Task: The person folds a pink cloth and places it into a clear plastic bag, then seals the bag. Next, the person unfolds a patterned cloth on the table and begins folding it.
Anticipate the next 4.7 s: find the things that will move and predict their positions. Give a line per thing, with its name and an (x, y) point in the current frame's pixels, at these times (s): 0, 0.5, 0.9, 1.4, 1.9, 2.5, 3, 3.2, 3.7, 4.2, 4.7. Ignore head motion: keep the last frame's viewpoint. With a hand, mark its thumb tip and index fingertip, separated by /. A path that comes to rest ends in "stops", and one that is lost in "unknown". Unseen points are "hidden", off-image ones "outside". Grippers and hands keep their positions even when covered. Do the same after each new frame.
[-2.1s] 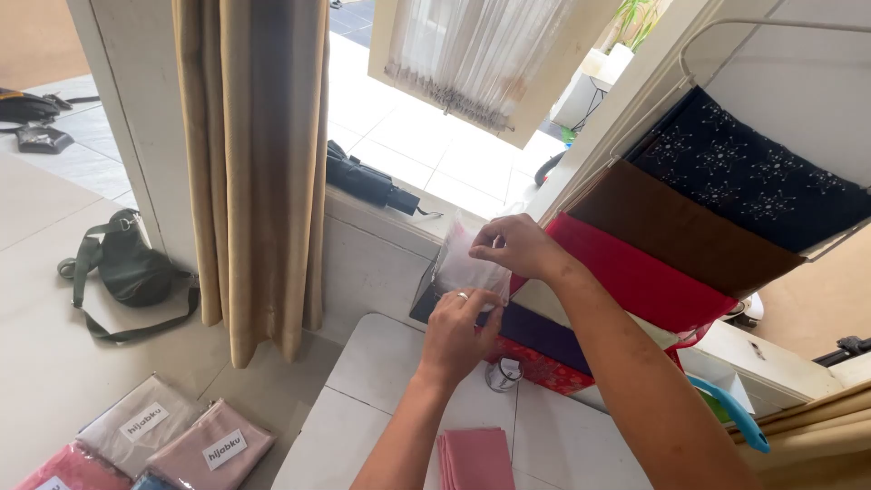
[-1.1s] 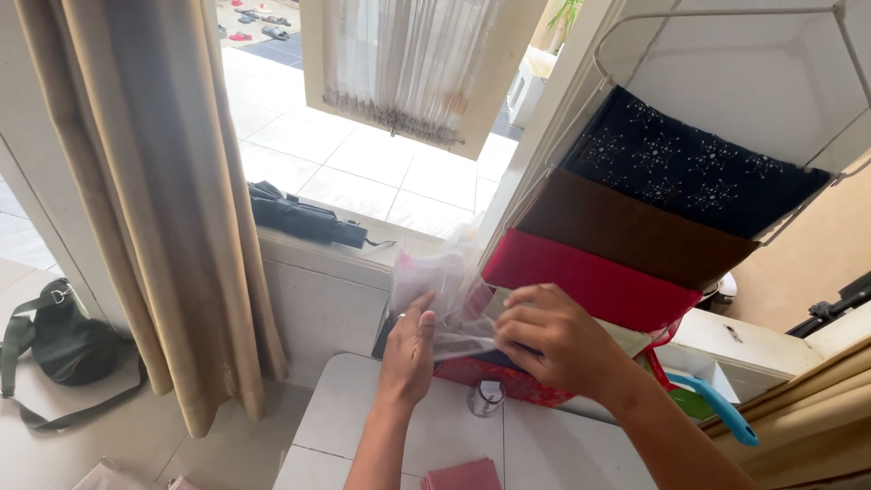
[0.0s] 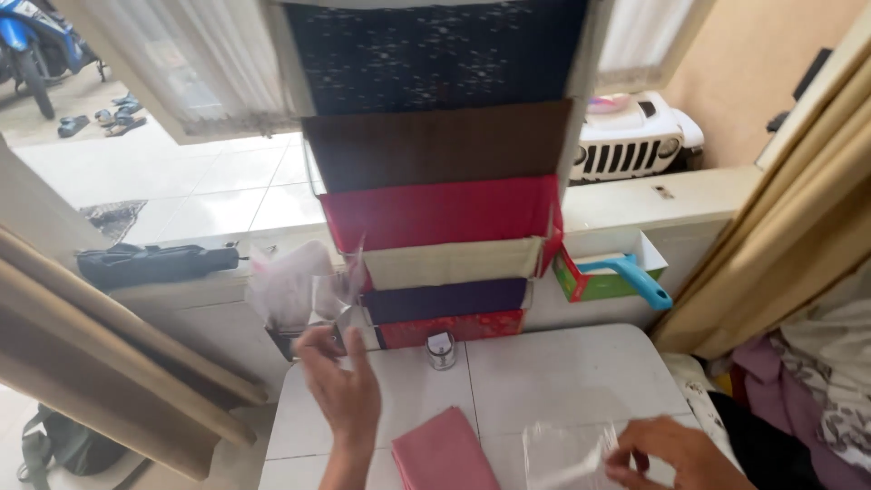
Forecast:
clear plastic bag: (570, 459) (645, 462) outside (520, 419) (480, 417) (531, 431) (505, 413) (493, 415) (503, 439) (399, 413) (233, 487)
left hand: (350, 331)/(333, 335) (504, 394)/(535, 390) outside/(558, 445) (387, 375)/(415, 359) (362, 389)/(385, 377) (409, 437)/(375, 355) (492, 446)/(486, 436) (496, 438)/(485, 423) (479, 441)/(481, 437) (369, 399)/(372, 393) (175, 452)/(177, 478)
right hand: (606, 473)/(614, 467) (566, 465)/(554, 458) outside (571, 376)/(637, 286) (555, 379)/(546, 366) (536, 425)/(530, 382) (525, 455)/(512, 406) (540, 439)/(533, 399) (531, 432)/(529, 417) (528, 441)/(524, 406) outside/(509, 448)

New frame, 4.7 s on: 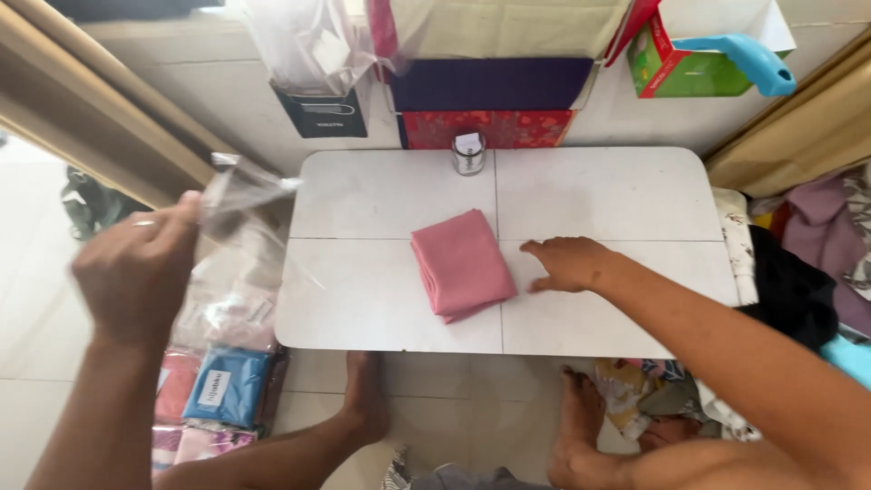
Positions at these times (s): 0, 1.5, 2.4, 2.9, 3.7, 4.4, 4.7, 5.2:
folded pink cloth: (463, 264) (606, 267) (592, 247) (618, 237) (514, 201) (494, 215) (478, 200) (497, 219)
clear plastic bag: (250, 231) (399, 228) stops
left hand: (185, 189)/(192, 214) (568, 295)/(499, 198) (549, 235)/(552, 196) (524, 217)/(520, 172) (460, 220)/(463, 195) (461, 228)/(481, 205) (458, 211)/(461, 194) (509, 265)/(478, 177)
right hand: (529, 291)/(523, 247) (618, 263)/(604, 241) (739, 172)/(647, 155) (613, 221)/(611, 177) (614, 223)/(584, 218) (490, 303)/(498, 191) (494, 240)/(495, 179) (512, 273)/(493, 214)

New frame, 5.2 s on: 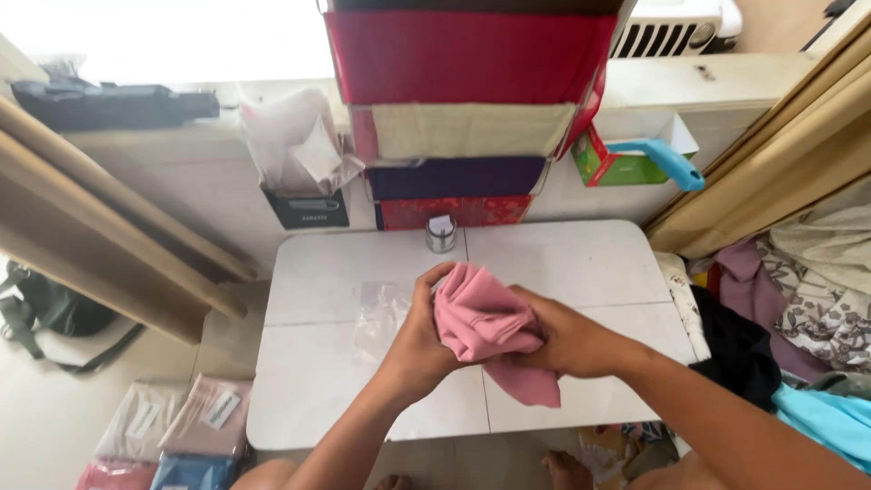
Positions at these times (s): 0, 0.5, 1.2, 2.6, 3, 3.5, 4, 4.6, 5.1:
folded pink cloth: (490, 324) (491, 312) (496, 322) (533, 342) (533, 336) (525, 323) (517, 311) (511, 374) (502, 375)
clear plastic bag: (385, 323) (385, 323) (385, 323) (413, 331) (427, 325) (436, 310) (428, 279) (421, 340) (418, 336)
left hand: (495, 353)/(457, 267) (466, 299)/(451, 268) (484, 306)/(478, 279) (469, 330)/(469, 327) (470, 316)/(472, 309) (492, 309)/(495, 300) (424, 365)/(403, 331) (419, 367)/(476, 321) (418, 367)/(469, 319)
right hand: (497, 359)/(473, 300) (520, 349)/(501, 310) (495, 344)/(486, 301) (527, 341)/(515, 322) (519, 330)/(518, 313) (511, 330)/(520, 282) (524, 324)/(509, 284) (509, 362)/(500, 303) (521, 383)/(506, 321)

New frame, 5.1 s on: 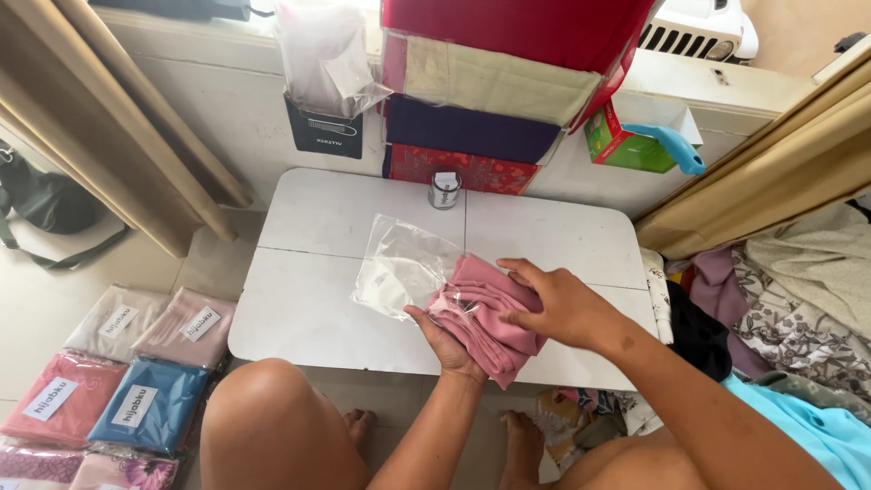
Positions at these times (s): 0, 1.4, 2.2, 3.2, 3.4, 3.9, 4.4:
folded pink cloth: (487, 317) (477, 318) (496, 310) (471, 317) (462, 315) (459, 300) (468, 303)
clear plastic bag: (414, 272) (409, 255) (439, 249) (447, 271) (445, 277) (437, 266) (443, 262)
left hand: (409, 300)/(462, 268) (414, 274)/(478, 259) (433, 248)/(458, 274) (422, 278)/(473, 277) (414, 280)/(457, 273) (399, 262)/(464, 260) (425, 265)/(477, 261)
right hand: (506, 321)/(500, 268) (478, 331)/(463, 298) (496, 346)/(483, 322) (488, 344)/(437, 294) (478, 349)/(465, 321) (495, 319)/(466, 301) (479, 367)/(470, 296)

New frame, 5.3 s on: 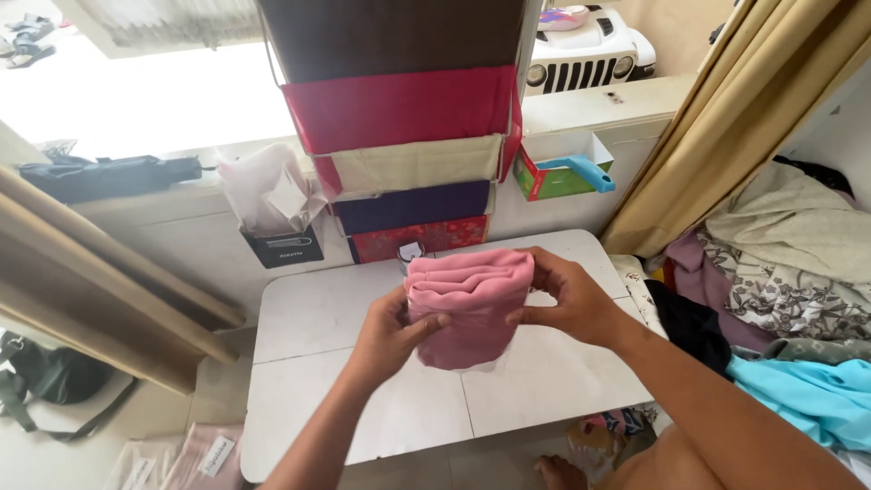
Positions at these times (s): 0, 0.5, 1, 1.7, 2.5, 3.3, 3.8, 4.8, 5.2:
folded pink cloth: (467, 305) (458, 295) (451, 300) (447, 325) (396, 368) (460, 280) (446, 322) (436, 344) (436, 344)
clear plastic bag: (465, 327) (457, 316) (451, 313) (453, 324) (410, 344) (462, 249) (462, 294) (447, 337) (447, 337)
left hand: (458, 319)/(448, 292) (425, 303)/(407, 276) (413, 308)/(402, 302) (420, 302)/(405, 300) (379, 288)/(361, 286) (433, 341)/(435, 307) (428, 325)/(431, 315) outside outside
right hand: (504, 319)/(494, 264) (505, 289)/(513, 260) (499, 301)/(508, 293) (511, 297)/(520, 288) (411, 396)/(395, 356) (483, 325)/(475, 259) (481, 309)/(474, 291) (444, 272)/(447, 267) (418, 260)/(412, 258)

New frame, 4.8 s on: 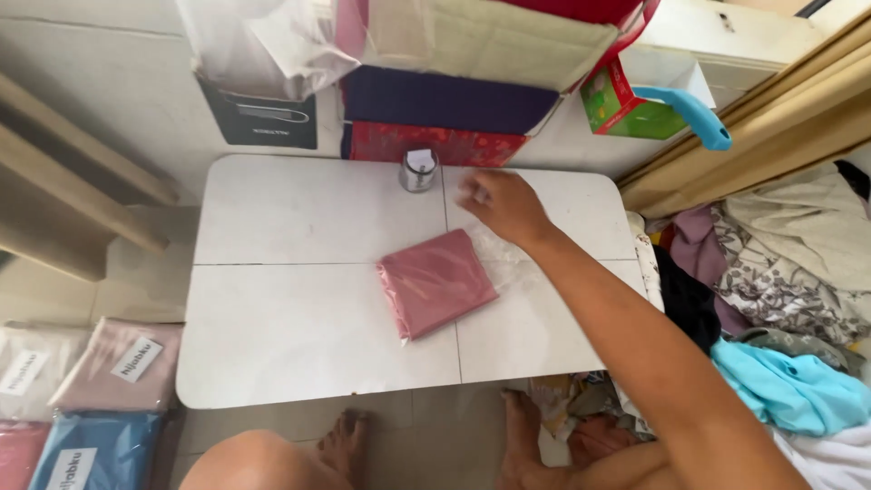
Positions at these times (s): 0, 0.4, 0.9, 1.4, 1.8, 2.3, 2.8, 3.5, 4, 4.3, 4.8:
white hijabku label card: hidden hidden hidden (530, 222) (524, 265) (509, 249) (496, 249) (478, 251) (468, 256) (468, 262) (463, 264)
left hand: (379, 442)/(368, 417) (358, 453)/(364, 424) unknown
right hand: (460, 202)/(463, 196) (420, 176)/(413, 172) (419, 174)/(415, 174) (537, 222)/(537, 214) (532, 267)/(535, 262) (516, 243)/(508, 244) (496, 250)/(492, 240) (474, 255)/(475, 244) (470, 258)/(471, 246) stops

